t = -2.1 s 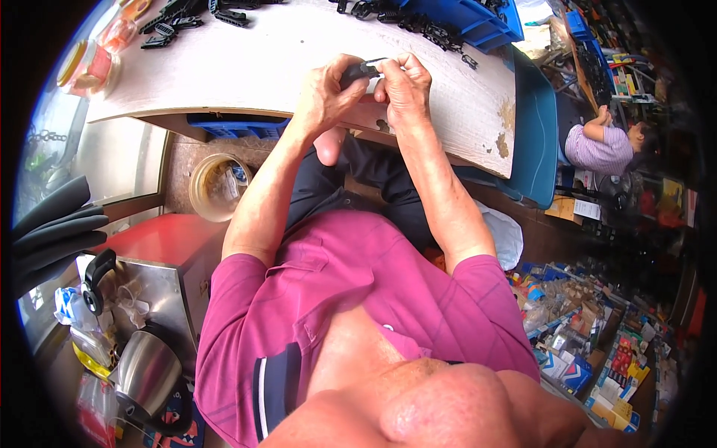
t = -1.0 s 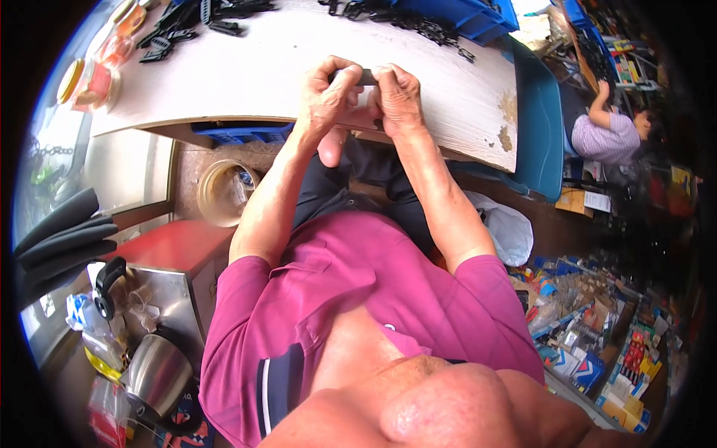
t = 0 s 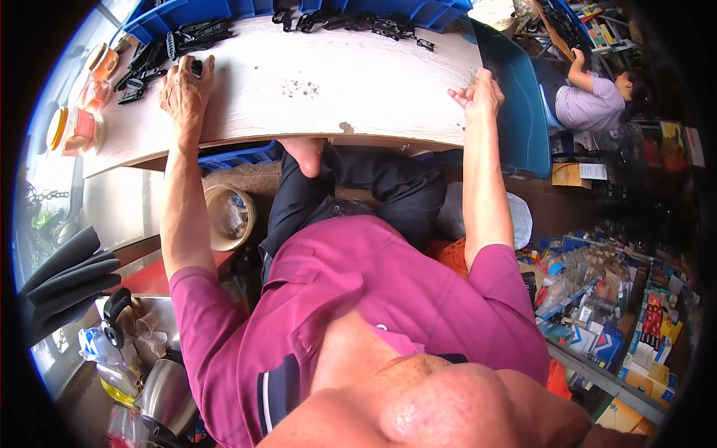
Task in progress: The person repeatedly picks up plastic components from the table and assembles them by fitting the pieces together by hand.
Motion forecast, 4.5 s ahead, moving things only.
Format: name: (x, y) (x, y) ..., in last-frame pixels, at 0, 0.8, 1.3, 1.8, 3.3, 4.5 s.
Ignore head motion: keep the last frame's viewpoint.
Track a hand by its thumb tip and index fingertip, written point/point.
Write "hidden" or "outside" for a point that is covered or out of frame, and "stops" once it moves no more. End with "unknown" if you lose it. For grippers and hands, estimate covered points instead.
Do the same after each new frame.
black plastic housing: (196, 68) (240, 65) (236, 70) (236, 70) (326, 84) (269, 78)
small black slotted plastic plate: (426, 45) (427, 47) (366, 65) (353, 75) (338, 78) hidden
left hand: (210, 60)/(193, 60) (244, 60)/(236, 51) (355, 67)/(360, 64) (349, 79)/(349, 80) (330, 91)/(330, 76) (282, 80)/(272, 72)
right hand: (481, 68)/(473, 76) (426, 51)/(430, 53) (366, 73)/(367, 79) (361, 71)/(359, 77) (346, 73)/(350, 79) (271, 28)/(284, 17)

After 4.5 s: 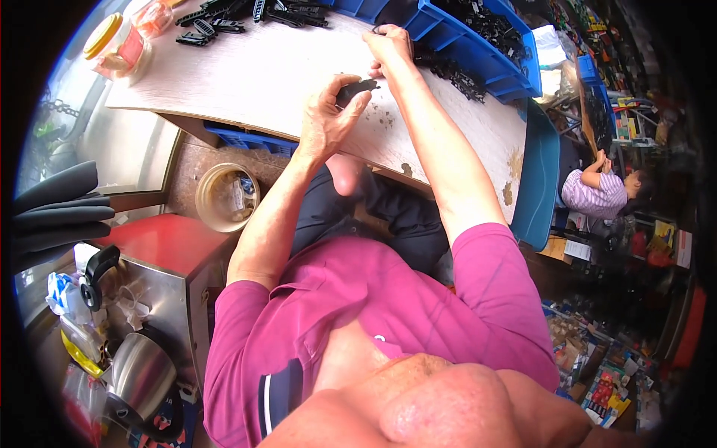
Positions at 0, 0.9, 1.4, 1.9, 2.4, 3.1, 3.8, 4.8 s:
black plastic housing: (355, 91) (362, 84) (369, 95) (386, 114) (386, 114) (386, 118) hidden hidden
black U-shaped plastic clip: hidden (378, 91) (396, 110) (402, 107) (401, 109) hidden hidden hidden
left hand: (366, 98)/(357, 85) (371, 87)/(363, 76) (379, 101)/(374, 85) (387, 119)/(386, 105) (396, 115)/(385, 106) (388, 113)/(386, 113) (396, 121)/(391, 117) (426, 113)/(425, 102)
right hand: (363, 36)/(376, 30) (376, 97)/(376, 98) (409, 106)/(404, 110) (414, 105)/(408, 106) (412, 109)/(404, 109) (408, 110)/(398, 123) (502, 125)/(499, 126) (442, 111)/(440, 110)

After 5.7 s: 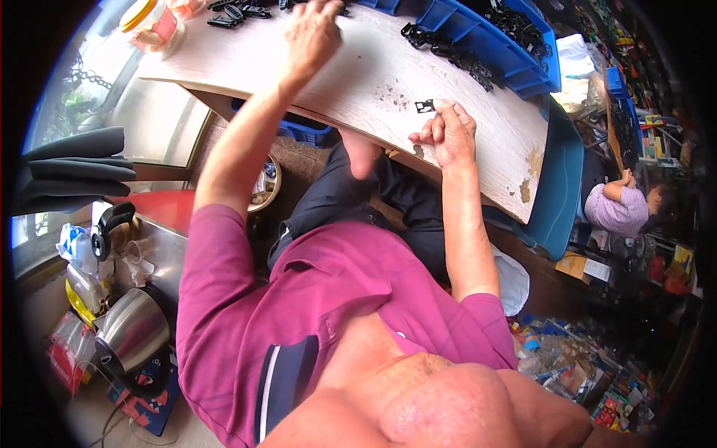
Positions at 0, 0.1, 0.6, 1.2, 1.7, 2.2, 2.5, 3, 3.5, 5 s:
small black slotted plastic plate: (425, 106) (423, 105) (429, 105) (423, 105) (423, 101) (417, 90) (419, 89) (421, 93) (424, 99) (429, 108)
black plastic housing: hidden hidden (358, 22) (363, 56) (363, 57) (363, 57) (363, 57) (363, 57) (364, 56) (414, 106)
left hand: (339, 20)/(345, 6) (312, 10)/(319, 0) (345, 24)/(361, 11) (368, 57)/(368, 41) (424, 106)/(428, 97) (414, 85)/(407, 79) (415, 85)/(409, 80) (416, 90)/(411, 87) (370, 57)/(357, 38) (418, 111)/(425, 99)
right hand: (440, 102)/(438, 111) (437, 101)/(435, 111) (443, 102)/(440, 112) (437, 100)/(434, 111) (430, 100)/(429, 104) (425, 95)/(421, 104) (425, 96)/(421, 103) (430, 94)/(423, 100) (439, 102)/(433, 105) (438, 105)/(439, 114)

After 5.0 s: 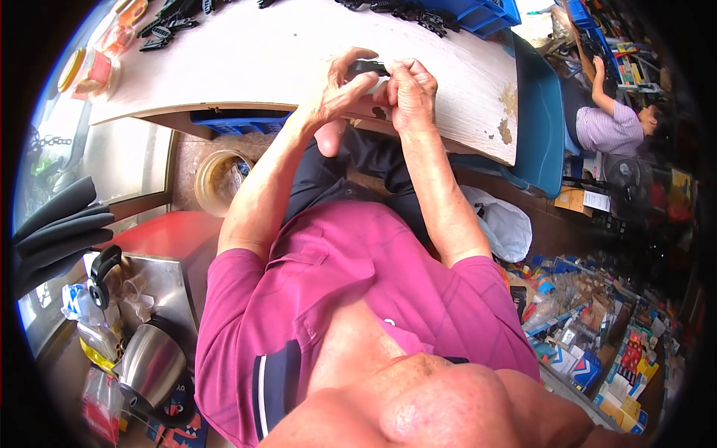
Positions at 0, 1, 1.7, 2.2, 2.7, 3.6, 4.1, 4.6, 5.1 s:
black plastic housing: (365, 69) (366, 62) (360, 55) (352, 48) (359, 51) (365, 56) (382, 70) (383, 71) (389, 75)
black U-shaped plastic clip: hidden hidden (401, 34) (393, 48) (388, 66) (397, 72) (402, 73) (399, 79) (403, 83)
left hand: (370, 74)/(375, 60) (374, 70)/(366, 56) (368, 65)/(361, 49) (361, 57)/(352, 43) (367, 58)/(360, 43) (373, 65)/(367, 52) (380, 80)/(383, 62) (381, 81)/(385, 62) (383, 90)/(391, 69)
right hand: (389, 62)/(393, 71) (410, 11)/(414, 17) (414, 39)/(415, 45) (403, 51)/(412, 55) (395, 57)/(388, 72) (415, 69)/(410, 79) (416, 64)/(409, 77) (412, 65)/(406, 78) (413, 71)/(407, 83)

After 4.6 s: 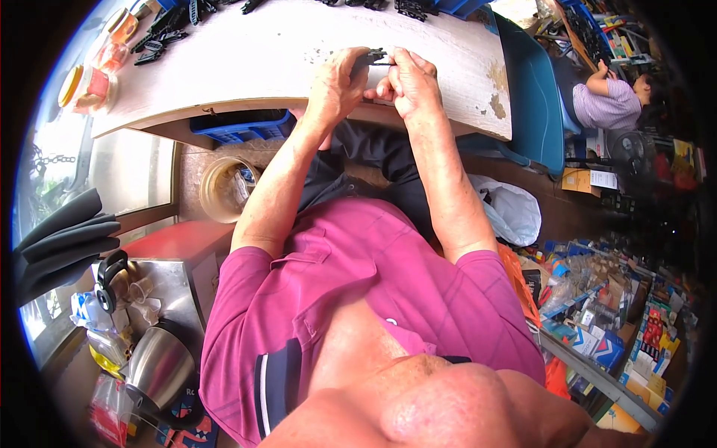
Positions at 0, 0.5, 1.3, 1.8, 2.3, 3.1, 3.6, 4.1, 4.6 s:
black plastic housing: (366, 58) (372, 62) (365, 59) (368, 59) (368, 60) (363, 60) (366, 66) (379, 65) (489, 51)
left hand: (366, 68)/(367, 50) (369, 76)/(373, 56) (367, 60)/(362, 53) (370, 71)/(367, 57) (368, 71)/(365, 56) (369, 60)/(364, 54) (360, 57)/(361, 64) (355, 61)/(362, 53) (363, 67)/(363, 58)
right hand: (393, 49)/(388, 62) (395, 54)/(390, 66) (390, 45)/(383, 57) (395, 40)/(395, 53) (395, 44)/(395, 56) (386, 50)/(386, 58) (384, 54)/(372, 70) (398, 59)/(387, 73) (509, 68)/(490, 72)

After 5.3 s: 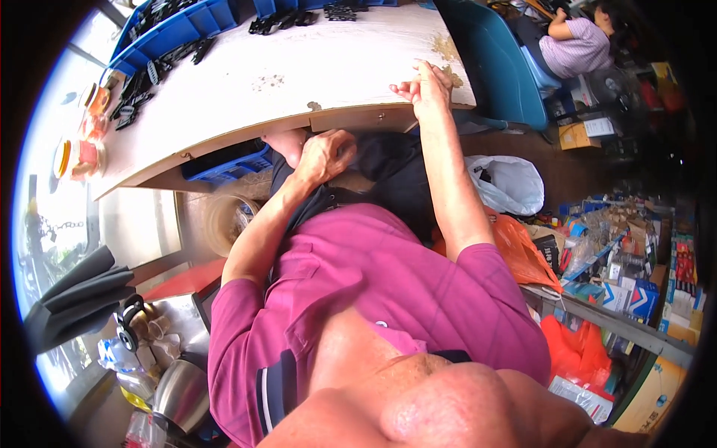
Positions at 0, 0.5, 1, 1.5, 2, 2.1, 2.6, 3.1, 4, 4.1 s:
small black slotted plastic plate: hidden hidden hidden hidden (346, 21) (351, 22) (362, 38) (355, 48) (336, 49) (332, 60)
small black slotted plastic plate: hidden hidden hidden hidden hidden (342, 18) (349, 33) (340, 42) (308, 33) (308, 33)
left hand: (351, 146)/(348, 138) (348, 147)/(331, 139) (336, 168)/(318, 161) (333, 152)/(319, 148) (334, 152)/(324, 142) (334, 153)/(325, 144) (330, 98)/(327, 87) (337, 48)/(334, 37) (333, 54)/(331, 55) (336, 63)/(330, 58)
right hand: (416, 61)/(413, 68) (414, 61)/(411, 68) (406, 58)/(407, 65) (372, 34)/(378, 35) (351, 25)/(357, 25) (354, 25)/(359, 28) (368, 40)/(368, 45) (360, 48)/(358, 54) (343, 47)/(345, 53) (341, 47)/(345, 53)

